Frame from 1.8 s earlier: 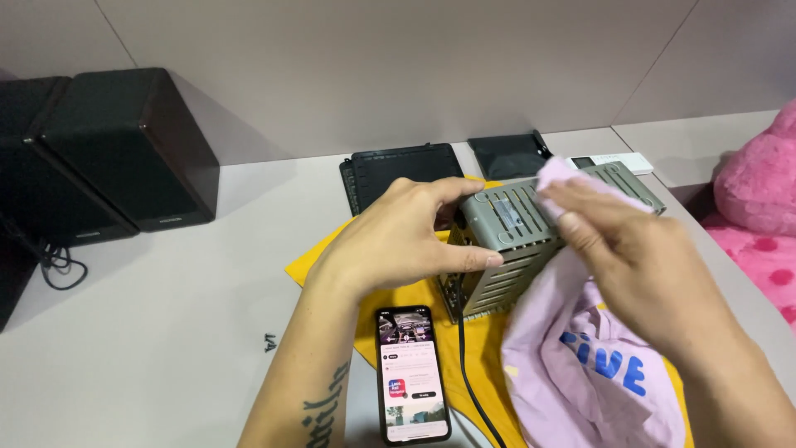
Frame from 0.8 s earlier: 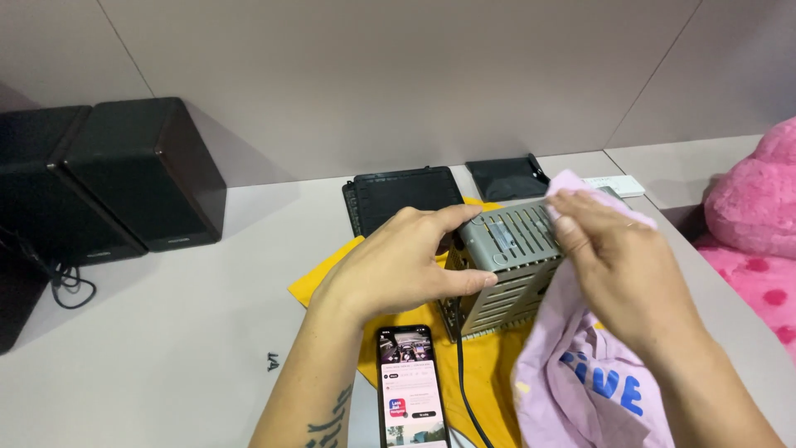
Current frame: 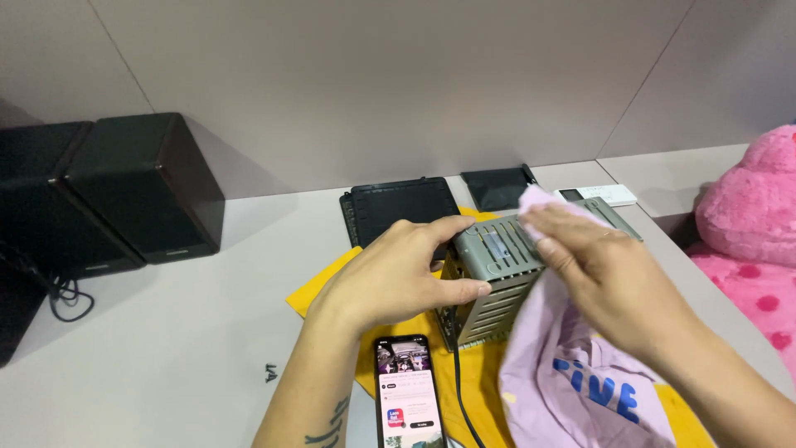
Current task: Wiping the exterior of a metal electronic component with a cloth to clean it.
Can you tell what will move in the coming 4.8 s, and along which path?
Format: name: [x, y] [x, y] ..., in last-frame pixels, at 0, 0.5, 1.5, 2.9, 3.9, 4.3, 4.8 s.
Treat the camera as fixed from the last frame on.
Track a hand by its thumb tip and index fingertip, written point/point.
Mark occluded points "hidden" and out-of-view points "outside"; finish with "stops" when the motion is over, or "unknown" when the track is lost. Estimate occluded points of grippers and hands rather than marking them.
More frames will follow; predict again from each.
lilac cloth with blue lettering: [572, 342] [549, 345] [594, 338] [565, 353] [553, 343] [566, 333] [534, 339]
left hand: [482, 288]/[486, 227] [481, 288]/[481, 224] [481, 278]/[471, 217] [496, 303]/[482, 236] [496, 287]/[477, 221] [480, 283]/[478, 231] [416, 271]/[478, 251]
right hand: [533, 251]/[514, 220] [520, 265]/[499, 231] [549, 248]/[528, 217] [530, 253]/[513, 221] [513, 270]/[487, 236] [537, 247]/[517, 222] [511, 268]/[486, 235]

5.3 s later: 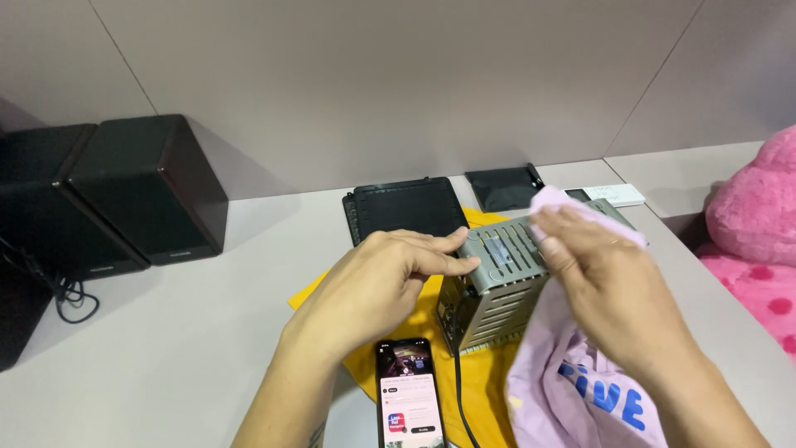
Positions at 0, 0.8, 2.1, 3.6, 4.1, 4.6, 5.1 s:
lilac cloth with blue lettering: [572, 346] [561, 344] [583, 340] [582, 308] [557, 291] [546, 261] [562, 255]
grey slotted metal electronic component: [535, 271] [529, 271] [533, 275] [558, 279] [544, 275] [541, 270] [537, 275]
left hand: [406, 274]/[474, 262] [393, 278]/[472, 263] [409, 279]/[481, 259] [512, 226]/[494, 188] [446, 231]/[468, 193] [520, 314]/[447, 213] [449, 244]/[451, 219]
right hand: [542, 249]/[528, 218] [532, 252]/[512, 223] [550, 244]/[536, 215] [527, 279]/[550, 208] [551, 253]/[535, 222] [512, 288]/[532, 208] [558, 248]/[559, 221]

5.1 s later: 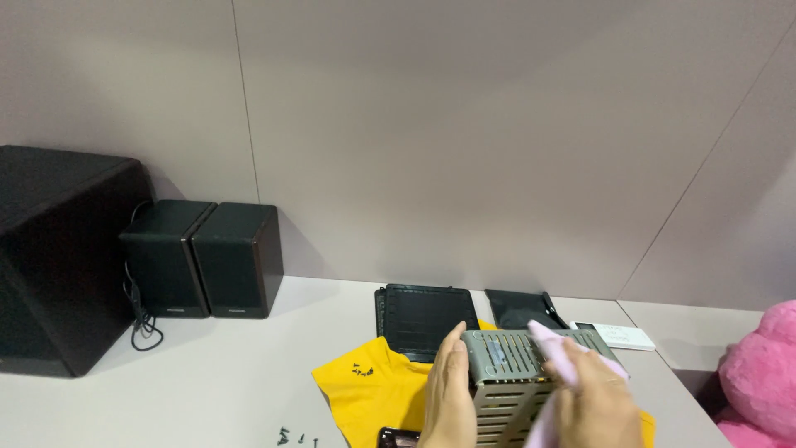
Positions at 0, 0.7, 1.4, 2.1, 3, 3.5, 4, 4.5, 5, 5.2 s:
lilac cloth with blue lettering: [557, 380] [544, 377] [517, 380] [540, 377] [565, 378] [520, 373] [537, 372] [534, 376] [529, 379] [559, 374]
left hand: [456, 344]/[463, 326] [457, 350]/[476, 342] [456, 357]/[466, 336] [456, 353]/[469, 340] [460, 347]/[474, 343] [467, 351]/[467, 335] [458, 350]/[470, 334] [460, 349]/[475, 339] stops
right hand: [553, 372]/[556, 347] [508, 372]/[510, 333] [486, 373]/[480, 337] [525, 379]/[513, 335] [550, 351]/[551, 326] [486, 387]/[487, 345] [496, 348]/[492, 320] [522, 355]/[508, 324] [505, 358]/[493, 328] [532, 350]/[530, 327]

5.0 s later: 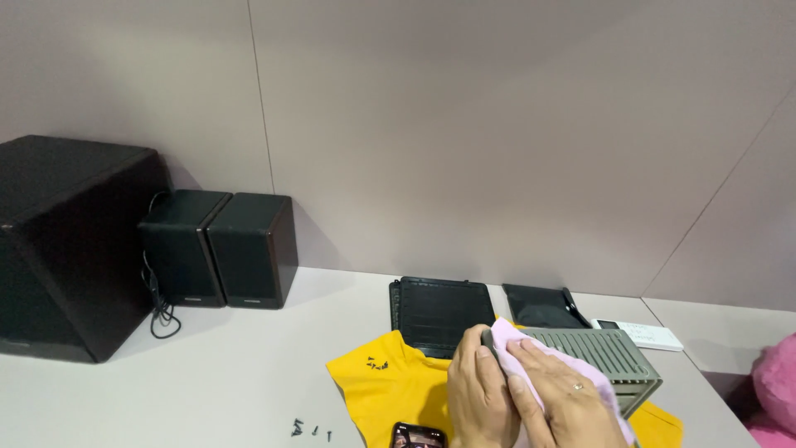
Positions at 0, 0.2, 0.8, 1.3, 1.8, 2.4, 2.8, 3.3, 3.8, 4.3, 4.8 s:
lilac cloth with blue lettering: [551, 376] [582, 371] [582, 373] [541, 378] [541, 370] [538, 373] [542, 381] [530, 374] [535, 365] [544, 376] [559, 373]
left hand: [482, 349]/[493, 334] [481, 346]/[491, 334] [483, 345]/[491, 336] [480, 347]/[490, 332] [483, 345]/[490, 334] [479, 347]/[487, 328] [481, 345]/[491, 332] [477, 336]/[491, 333] [483, 342]/[479, 321] [471, 338]/[494, 333] [471, 339]/[499, 337]
right hand: [525, 353]/[513, 322] [554, 346]/[551, 322] [554, 343]/[554, 321] [526, 346]/[516, 314] [500, 368]/[506, 333] [495, 355]/[494, 327] [499, 360]/[503, 339] [498, 362]/[506, 340] [491, 356]/[491, 321] [529, 357]/[522, 324] [528, 349]/[524, 316]

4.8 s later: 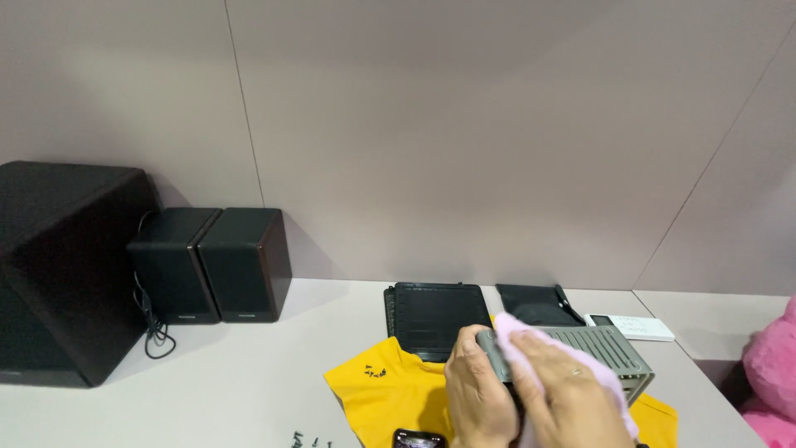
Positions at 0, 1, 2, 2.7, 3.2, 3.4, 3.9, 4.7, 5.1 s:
lilac cloth with blue lettering: [553, 373] [550, 372] [576, 375] [585, 376] [565, 378] [540, 376] [580, 374] [543, 377] [530, 370]
left hand: [466, 344]/[493, 340] [466, 343]/[492, 340] [466, 342]/[492, 343] [468, 343]/[494, 345] [466, 342]/[492, 342] [465, 342]/[492, 340] [467, 341]/[492, 341] [465, 343]/[492, 339] [476, 347]/[477, 333]
right hand: [522, 351]/[517, 318] [541, 359]/[539, 330] [557, 336]/[542, 311] [553, 345]/[545, 319] [542, 344]/[532, 313] [519, 366]/[507, 330] [550, 346]/[542, 313] [527, 358]/[516, 323] [485, 351]/[478, 321]

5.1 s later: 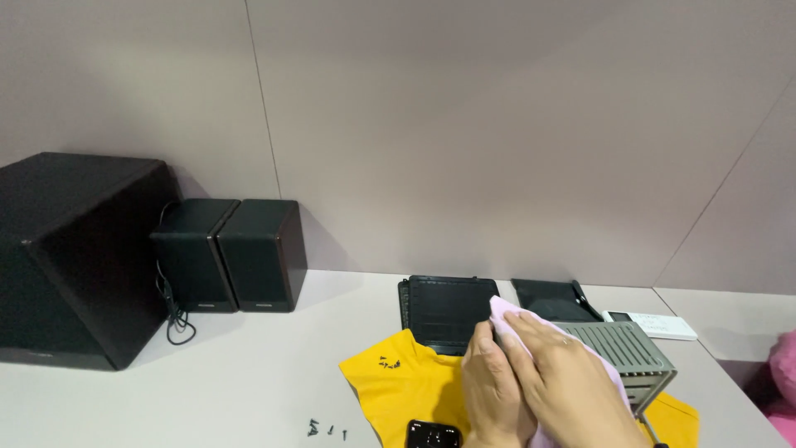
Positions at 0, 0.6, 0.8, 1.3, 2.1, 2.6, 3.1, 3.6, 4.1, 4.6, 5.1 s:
lilac cloth with blue lettering: [551, 365] [556, 379] [594, 373] [600, 380] [557, 375] [596, 373] [593, 385] [556, 372] [548, 379] [616, 381] [562, 376]
left hand: [495, 341]/[496, 327] [485, 340]/[507, 333] [485, 341]/[510, 334] [487, 340]/[515, 335] [487, 339]/[510, 332] [489, 339]/[511, 332] [489, 340]/[516, 336] [493, 340]/[503, 333] [498, 339]/[506, 332] stops
right hand: [505, 345]/[497, 315] [539, 359]/[527, 326] [561, 343]/[558, 313] [574, 335]/[565, 308] [545, 369]/[527, 333] [561, 350]/[553, 317] [570, 338]/[560, 310] [509, 365]/[512, 329] [523, 384]/[522, 345] [590, 333]/[583, 309] [543, 362]/[535, 326]

